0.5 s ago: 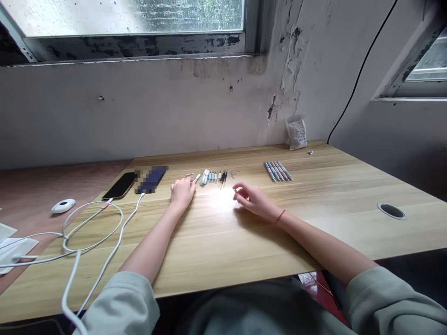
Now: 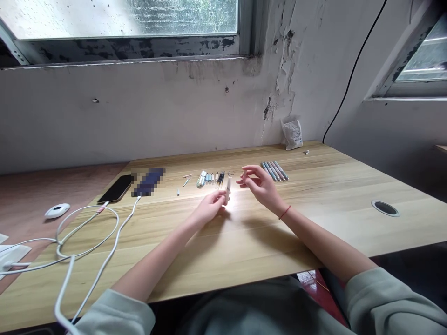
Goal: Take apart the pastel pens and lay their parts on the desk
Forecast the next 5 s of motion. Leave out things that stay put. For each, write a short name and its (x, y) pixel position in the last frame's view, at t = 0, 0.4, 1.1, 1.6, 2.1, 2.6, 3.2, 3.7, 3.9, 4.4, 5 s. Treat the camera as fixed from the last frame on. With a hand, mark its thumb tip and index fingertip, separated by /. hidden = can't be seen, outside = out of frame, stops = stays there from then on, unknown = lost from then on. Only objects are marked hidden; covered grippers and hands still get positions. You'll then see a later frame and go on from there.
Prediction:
white pen barrel: (228, 190) (235, 195) (233, 196) (205, 181) (208, 181) (212, 185) (235, 202) (235, 204) (235, 205) (218, 195) (221, 198)
black ink refill: (223, 178) (223, 178) (223, 178) (223, 178) (225, 181) (236, 194) (249, 171) (247, 178) (238, 186) (215, 177) (222, 178)
left hand: (227, 197)/(232, 195) (234, 202)/(238, 202) (235, 201)/(239, 200) (211, 186)/(212, 186) (214, 188)/(215, 188) (217, 190)/(217, 187) (239, 205)/(241, 198) (239, 207)/(243, 199) (239, 207)/(244, 199) (221, 193)/(222, 189) (225, 196)/(226, 192)
right hand: (245, 178)/(243, 171) (243, 180)/(242, 173) (235, 190)/(232, 182) (230, 189)/(221, 188) (231, 192)/(224, 195) (244, 197)/(241, 200) (262, 165)/(256, 162) (257, 168)/(252, 167) (239, 184)/(237, 185) (235, 179)/(231, 176) (238, 185)/(238, 190)

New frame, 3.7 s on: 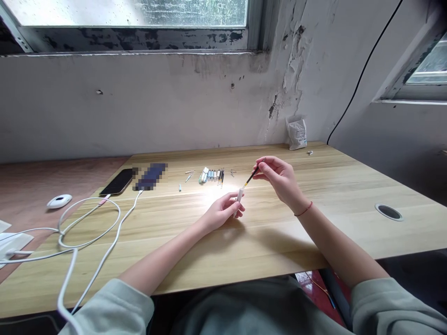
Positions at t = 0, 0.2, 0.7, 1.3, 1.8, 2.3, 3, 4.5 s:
white pen barrel: (238, 201) (239, 202) (221, 192) (224, 194) (231, 199) stops
black ink refill: (251, 176) (242, 184) (218, 173) (224, 175) (237, 181) stops
white pen grip section: (218, 175) (218, 175) (218, 175) (218, 175) (218, 175) (218, 175) (218, 175) (245, 168)
small metal spring: hidden (234, 175) (234, 175) (236, 183) (244, 169) (243, 173) (235, 173) (239, 175)
left hand: (241, 204)/(245, 197) (242, 204)/(246, 197) (223, 189)/(225, 186) (227, 193)/(228, 190) (234, 201)/(235, 198) stops
right hand: (262, 166)/(256, 164) (243, 181)/(240, 182) (238, 176)/(233, 173) (240, 183)/(239, 188) (250, 167)/(248, 166) (247, 169)/(245, 168) (235, 186)/(233, 174) (247, 171)/(248, 163)

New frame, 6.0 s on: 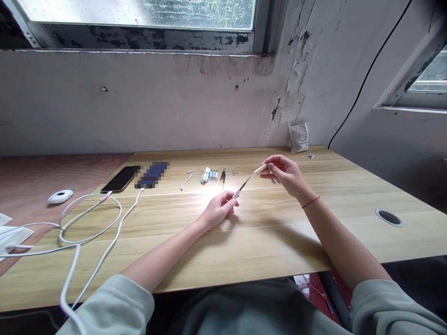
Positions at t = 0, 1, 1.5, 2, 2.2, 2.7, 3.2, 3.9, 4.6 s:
white pen barrel: (235, 196) (230, 189) (226, 186) (228, 188) (229, 188) (229, 189) (231, 190) (216, 179) (244, 194)
white pen grip section: (261, 168) (246, 180) (242, 183) (242, 187) (242, 187) (242, 187) (244, 188) (234, 199) (240, 216)
left hand: (237, 201)/(239, 199) (231, 194)/(233, 189) (224, 192)/(227, 186) (225, 192)/(228, 187) (224, 192)/(228, 188) (225, 193)/(229, 188) (226, 195)/(230, 191) (229, 188)/(232, 192) (247, 208)/(250, 210)
right hand: (270, 166)/(267, 165) (256, 180)/(251, 176) (249, 189)/(247, 183) (247, 190)/(249, 193) (248, 190)/(248, 192) (246, 193)/(244, 188) (247, 187)/(251, 195) (235, 193)/(236, 196) (245, 183)/(248, 176)

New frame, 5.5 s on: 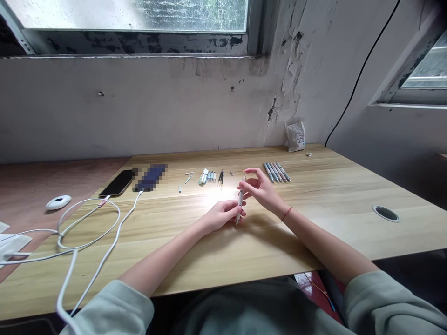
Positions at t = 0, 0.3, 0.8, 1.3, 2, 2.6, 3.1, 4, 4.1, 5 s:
white pen barrel: (241, 195) (241, 196) (241, 197) (215, 178) (292, 166) (285, 170) stops
white pen grip section: (237, 218) (238, 220) (239, 220) (228, 195) (299, 174) (291, 177) stops
left hand: (243, 208)/(247, 209) (244, 208)/(247, 210) (245, 208)/(247, 209) (231, 193)/(231, 191) (229, 205)/(234, 206) (230, 205)/(234, 205) (230, 206)/(234, 205) (229, 206)/(233, 205) (229, 206)/(232, 205) (189, 170)/(190, 171)
right hand: (243, 184)/(246, 177) (242, 185)/(245, 179) (242, 185)/(245, 178) (230, 205)/(230, 200) (297, 172)/(298, 176) (291, 174)/(292, 177) (253, 185)/(255, 190) (233, 194)/(236, 199) stops

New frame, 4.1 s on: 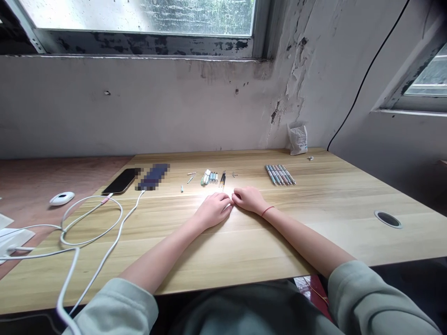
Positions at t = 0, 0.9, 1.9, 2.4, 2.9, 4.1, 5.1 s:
small white pen plunger: (191, 173) (192, 170) (190, 172) (188, 172) (184, 167) (230, 189) (239, 224)
left hand: (232, 207)/(234, 207) (192, 171)/(193, 171) (189, 175)/(190, 176) (186, 177)/(187, 178) (184, 170)/(186, 168) (230, 195)/(233, 188) (230, 194)/(230, 188)
right hand: (235, 195)/(238, 201) (235, 195)/(238, 201) (234, 195)/(238, 201) (234, 195)/(238, 201) (234, 195)/(239, 201) (236, 190)/(233, 188) (232, 198)/(226, 193)

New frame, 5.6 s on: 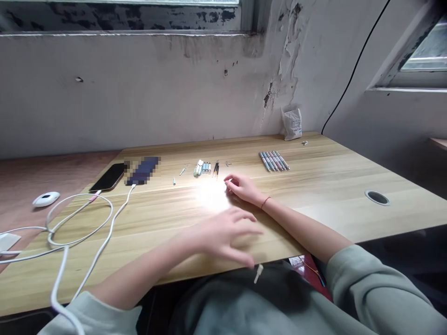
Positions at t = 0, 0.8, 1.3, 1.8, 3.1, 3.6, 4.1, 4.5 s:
small white pen plunger: (258, 273) hidden hidden (223, 181) (216, 181) (224, 184) (224, 181) (236, 170)
pale pastel pen barrel: (198, 168) (198, 168) (198, 168) (198, 168) (198, 168) (199, 166) (198, 164) (222, 172)
right hand: (228, 184)/(225, 184) (227, 185)/(224, 186) (228, 182)/(224, 183) (227, 183)/(225, 182) (222, 191)/(213, 180) (225, 189)/(223, 184) (225, 186)/(224, 182) (238, 163)/(242, 159)

